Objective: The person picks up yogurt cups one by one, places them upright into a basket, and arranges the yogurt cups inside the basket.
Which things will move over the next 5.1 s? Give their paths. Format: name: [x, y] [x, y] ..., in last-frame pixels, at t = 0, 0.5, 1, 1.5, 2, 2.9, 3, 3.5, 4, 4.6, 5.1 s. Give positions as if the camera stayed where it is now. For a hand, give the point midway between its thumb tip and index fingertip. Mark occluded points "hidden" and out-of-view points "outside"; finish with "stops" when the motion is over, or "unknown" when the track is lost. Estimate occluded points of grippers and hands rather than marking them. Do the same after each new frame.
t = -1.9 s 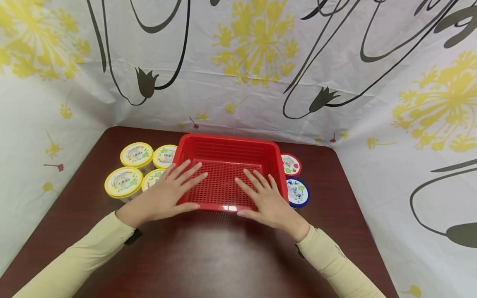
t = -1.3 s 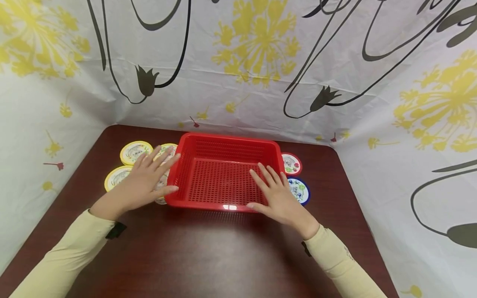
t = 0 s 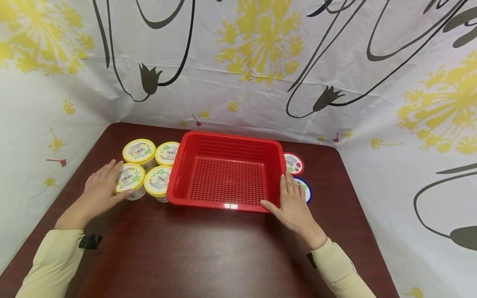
yogurt cup with yellow lid: [130, 180] [133, 180] [126, 183] [122, 172] [143, 152] [194, 145] [196, 146] [204, 150] [205, 156] stops
left hand: [132, 177] [133, 177] [127, 176] [123, 165] [145, 146] [200, 143] [203, 144] [210, 149] [211, 155] stops

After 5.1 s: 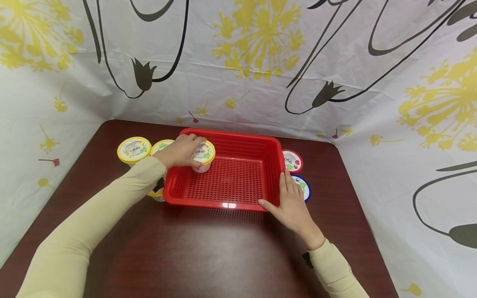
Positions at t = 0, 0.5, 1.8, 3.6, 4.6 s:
yogurt cup with yellow lid: [135, 151] [135, 151] [135, 151] [136, 153] [129, 143]
left hand: [208, 153] [208, 152] [174, 130] [142, 147] [138, 132]

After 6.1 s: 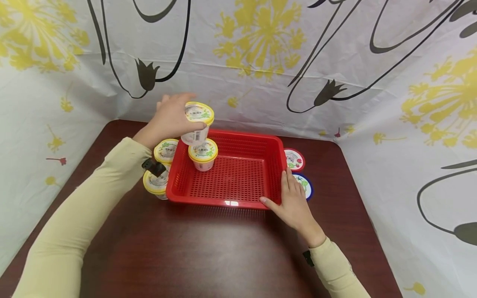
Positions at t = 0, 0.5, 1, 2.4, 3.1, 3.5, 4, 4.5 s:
yogurt cup with yellow lid: [196, 121] [220, 125] [233, 131] [235, 154] [235, 154] [234, 155] stops
left hand: [205, 110] [229, 115] [242, 125] [244, 151] [244, 151] [243, 150] [242, 151] [231, 132]

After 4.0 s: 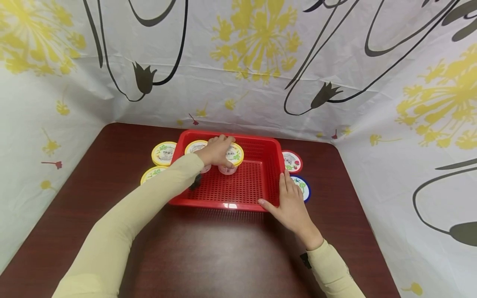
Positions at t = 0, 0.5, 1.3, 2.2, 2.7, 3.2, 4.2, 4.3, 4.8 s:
left hand: [240, 153] [228, 135] [186, 116] [154, 149] [158, 171] [162, 181] [155, 179] [153, 178] [147, 172]

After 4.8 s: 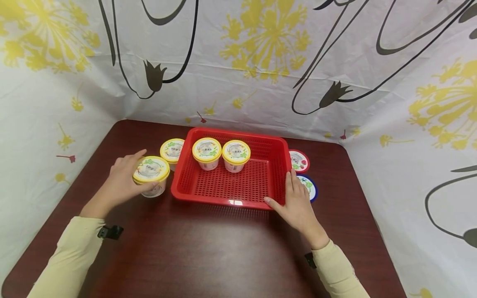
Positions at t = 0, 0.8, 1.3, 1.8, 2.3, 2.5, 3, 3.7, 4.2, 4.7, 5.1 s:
yogurt cup with yellow lid: [152, 175] [150, 169] [150, 166] [153, 163] [162, 155] [167, 152] [179, 152] [190, 158] [196, 162] [199, 169] [201, 172]
left hand: [156, 168] [154, 161] [154, 158] [157, 155] [167, 148] [171, 145] [183, 148] [195, 155] [199, 160] [203, 167] [206, 170]

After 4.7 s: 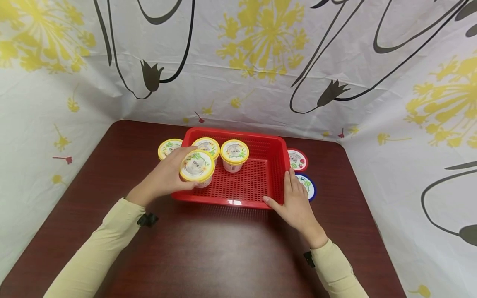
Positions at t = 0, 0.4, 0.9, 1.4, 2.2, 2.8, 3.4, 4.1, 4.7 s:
yogurt cup with yellow lid: [198, 169] [200, 172] [201, 175] [201, 177] stops
left hand: [201, 167] [204, 170] [205, 173] [205, 175] [204, 175] [202, 170] [185, 149] [175, 144] [177, 148]

